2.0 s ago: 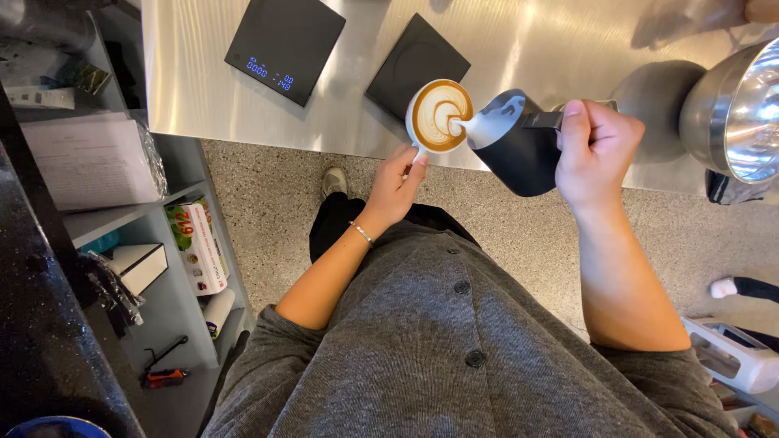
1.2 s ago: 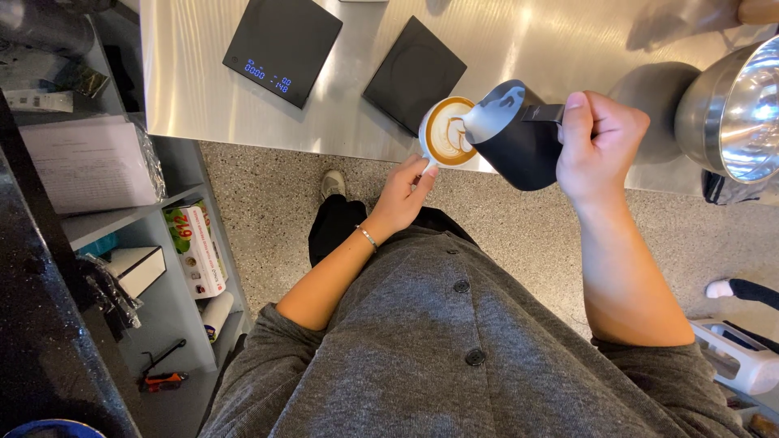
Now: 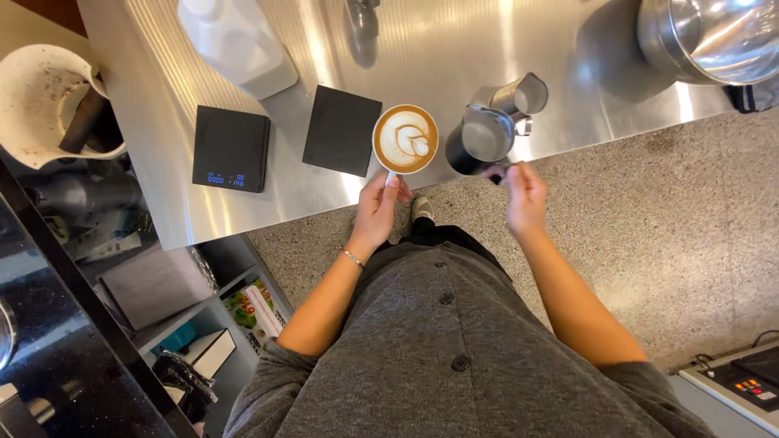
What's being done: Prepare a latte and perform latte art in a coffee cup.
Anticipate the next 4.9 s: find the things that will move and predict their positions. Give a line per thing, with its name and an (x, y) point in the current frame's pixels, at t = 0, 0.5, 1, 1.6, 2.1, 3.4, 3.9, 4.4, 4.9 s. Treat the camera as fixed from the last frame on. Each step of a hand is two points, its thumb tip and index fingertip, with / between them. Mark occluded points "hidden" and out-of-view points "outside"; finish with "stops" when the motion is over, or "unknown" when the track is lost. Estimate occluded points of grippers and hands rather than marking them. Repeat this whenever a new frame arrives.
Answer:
white coffee cup with red print: (405, 139) (414, 123) (423, 112) (426, 109) (423, 112) (461, 85) (452, 86) (411, 114) (393, 129)
black milk pitcher: (481, 140) (467, 128) (470, 107) (467, 137) (485, 114) (467, 112) (461, 111) (469, 124) (462, 132)
left hand: (394, 180)/(405, 188) (408, 164)/(420, 171) (419, 154)/(431, 159) (421, 152)/(432, 160) (417, 154)/(429, 159) (442, 139)/(433, 132) (441, 141)/(430, 139) (405, 154)/(419, 165) (395, 165)/(411, 175)
right hand: (511, 167)/(498, 176) (479, 156)/(468, 164) (476, 140)/(468, 147) (486, 163)/(479, 168) (471, 155)/(468, 156) (466, 143)/(450, 144) (469, 147)/(453, 151) (493, 155)/(481, 161) (491, 149)/(479, 153)

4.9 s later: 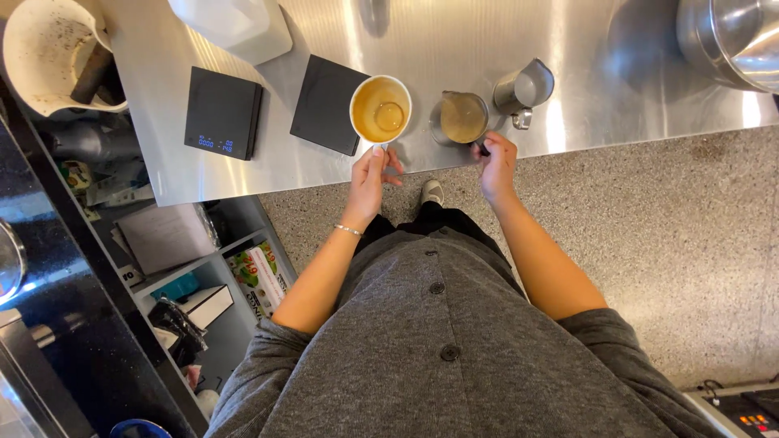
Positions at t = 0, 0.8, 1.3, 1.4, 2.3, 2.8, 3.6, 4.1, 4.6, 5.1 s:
white coffee cup with red print: (380, 109) (383, 113) (385, 114) (386, 116) (404, 132) (411, 134) (401, 103) (409, 124) stops
black milk pitcher: (461, 118) (465, 109) (469, 108) (469, 107) (464, 147) (468, 154) (475, 103) (476, 96) stops
left hand: (378, 148)/(395, 160) (379, 151)/(394, 164) (381, 152)/(395, 165) (382, 155)/(396, 167) (403, 166)/(406, 175) (411, 169)/(410, 177) (392, 141)/(403, 158) (409, 156)/(413, 163) (449, 201)/(450, 203) (705, 240)/(701, 238)
right hand: (489, 140)/(477, 143) (493, 131)/(484, 138) (491, 136)/(483, 146) (490, 134)/(484, 143) (486, 133)/(487, 139) (484, 140)/(488, 150) (491, 129)/(481, 141) (508, 141)/(498, 136) (544, 247)/(545, 244) (701, 331)/(696, 330)

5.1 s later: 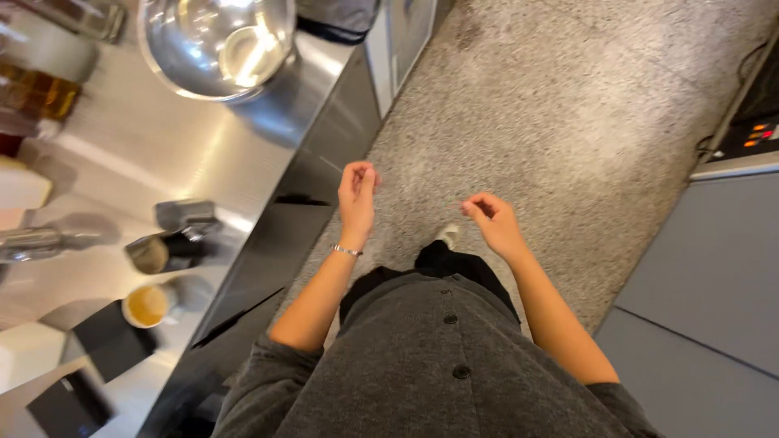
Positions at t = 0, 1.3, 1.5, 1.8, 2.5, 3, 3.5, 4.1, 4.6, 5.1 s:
left hand: (370, 170)/(371, 169) outside outside outside outside outside outside outside outside outside
right hand: (466, 207)/(465, 208) outside outside outside outside outside outside outside outside outside

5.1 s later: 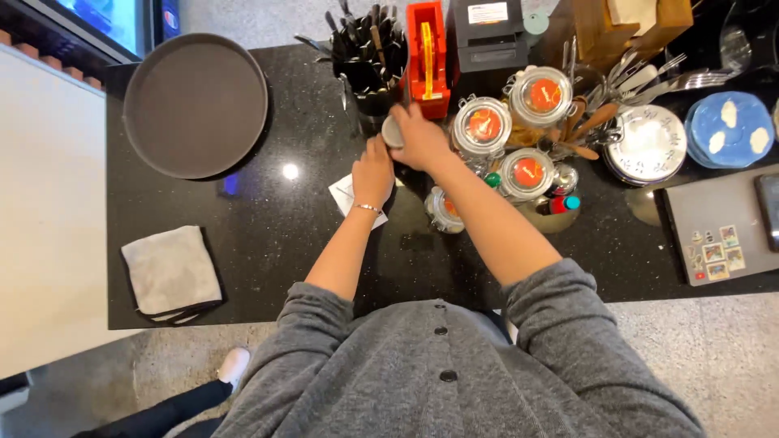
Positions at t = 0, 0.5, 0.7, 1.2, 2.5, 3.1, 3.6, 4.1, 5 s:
metal cocoa shaker with mesh top: (397, 136) (417, 132) (439, 148) (611, 310) outside outside outside outside outside
translucent plastic shaker lid: (393, 130) (415, 124) (440, 140) (623, 306) outside outside outside outside outside
left hand: (387, 158)/(379, 135) (395, 149)/(388, 148) (398, 149)/(391, 144) (578, 349)/(622, 291) outside outside outside outside outside
right hand: (393, 154)/(394, 113) (406, 151)/(420, 101) (421, 163)/(447, 110) (575, 305)/(625, 277) outside outside outside outside outside

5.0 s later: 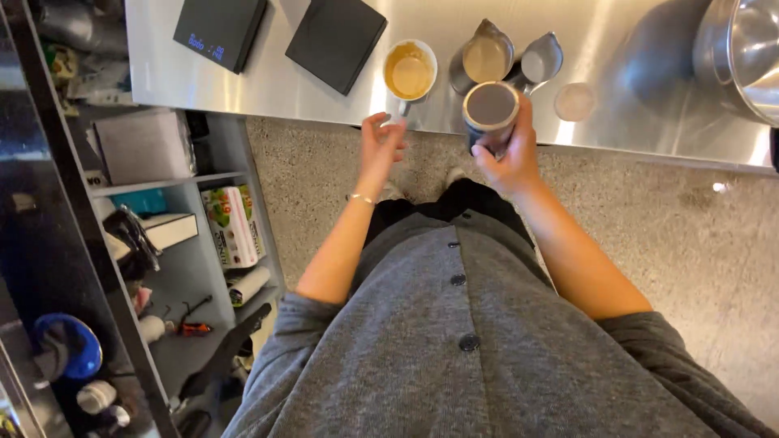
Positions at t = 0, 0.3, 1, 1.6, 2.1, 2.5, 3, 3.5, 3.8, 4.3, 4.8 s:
white coffee cup with red print: (410, 71) (412, 77) (390, 97) (384, 84) (411, 80) (493, 96) (574, 73) (501, 51) (434, 44) (375, 33) (341, 14)
black milk pitcher: (482, 58) (482, 58) (482, 58) (482, 58) (482, 58) (482, 58) (482, 58) (482, 58) (482, 58) (476, 53) outside
metal cocoa shaker with mesh top: (491, 118) (482, 110) (409, 96) (409, 77) (456, 72) (615, 113) (657, 101) (647, 93) stops
left hand: (403, 125)/(384, 114) (411, 109)/(408, 109) (389, 132)/(386, 141) (382, 124)/(378, 136) (399, 122)/(397, 131) (463, 132)/(459, 139) (541, 119)/(532, 130) (485, 103)/(474, 129) (425, 93)/(420, 119) (355, 72)/(349, 92) (331, 59)/(334, 83)
right hand: (474, 147)/(499, 93) (463, 125)/(502, 73) (415, 122)/(396, 73) (414, 111)/(401, 53) (439, 109)/(462, 41) (592, 125)/(647, 97) (624, 109)/(688, 84) (530, 152)/(527, 147) (471, 135)/(486, 107) (478, 80)/(475, 79) (469, 38)/(463, 38)

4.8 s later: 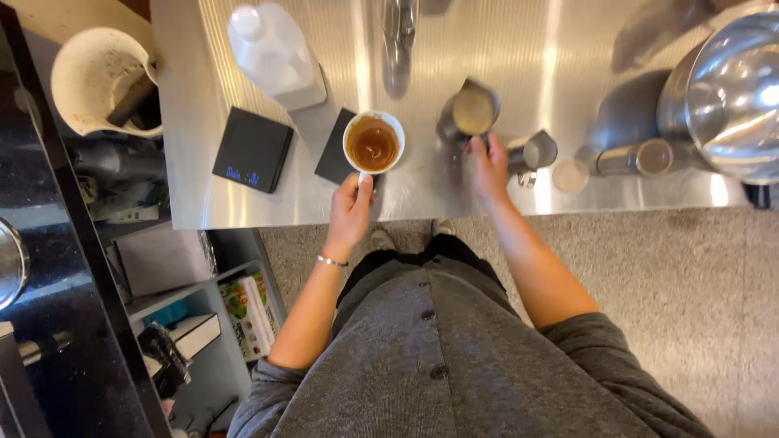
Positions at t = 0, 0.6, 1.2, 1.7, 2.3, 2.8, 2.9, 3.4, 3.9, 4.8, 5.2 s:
white coffee cup with red print: (374, 142) (376, 128) (374, 128) (377, 126) (378, 126) (386, 136) (387, 137) (389, 124) (390, 130) (411, 158) (409, 162)
black milk pitcher: (470, 113) (455, 134) (457, 144) (449, 142) (453, 111) (453, 111) (451, 116) (461, 117) (485, 150) (461, 181) (459, 185)
left hand: (369, 178)/(370, 195) (373, 163)/(377, 183) (373, 165)/(377, 184) (375, 161)/(380, 180) (377, 161)/(380, 178) (382, 171)/(383, 188) (384, 172)/(384, 189) (379, 160)/(377, 169) (380, 166)/(376, 178) (415, 194)/(404, 199) (409, 197)/(401, 203)
right hand: (476, 138)/(470, 137) (469, 157)/(466, 161) (472, 167)/(470, 172) (468, 164)/(466, 168) (463, 135)/(460, 140) (462, 136)/(459, 143) (460, 138)/(456, 146) (473, 139)/(474, 141) (513, 153)/(523, 149) (497, 172)/(508, 183) (483, 175)/(499, 184)

